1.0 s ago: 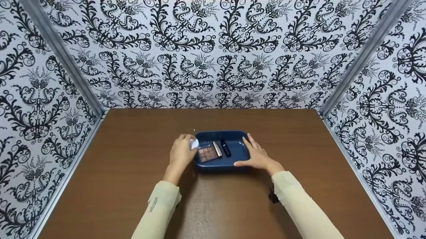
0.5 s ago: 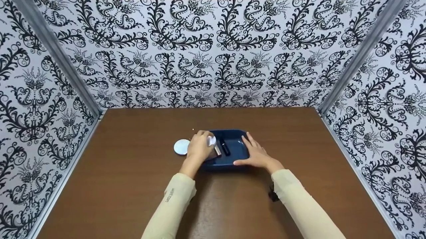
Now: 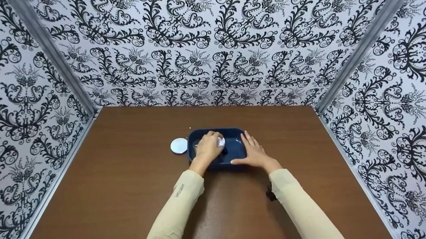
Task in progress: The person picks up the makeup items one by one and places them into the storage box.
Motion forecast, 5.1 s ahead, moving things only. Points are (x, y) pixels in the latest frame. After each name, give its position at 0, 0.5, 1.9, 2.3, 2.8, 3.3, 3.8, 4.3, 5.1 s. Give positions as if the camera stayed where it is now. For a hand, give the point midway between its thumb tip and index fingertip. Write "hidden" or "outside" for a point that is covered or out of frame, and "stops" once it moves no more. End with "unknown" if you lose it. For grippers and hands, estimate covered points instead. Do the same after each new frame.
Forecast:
small white cream jar: (221, 142) (229, 144) (236, 146) (233, 145) (229, 142) stops
left hand: (224, 144) (232, 146) (236, 153) (235, 155) (235, 153) (225, 142) (210, 135) (192, 134) (182, 150)

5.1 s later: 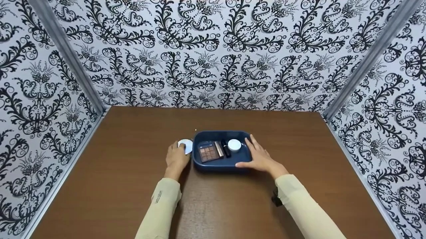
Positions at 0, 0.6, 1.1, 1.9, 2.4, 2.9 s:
flat round white compact: (185, 147) (186, 148) (183, 146) (197, 141) (222, 153) (236, 157)
left hand: (187, 151) (187, 151) (184, 151) (198, 146) (222, 158) (235, 162)

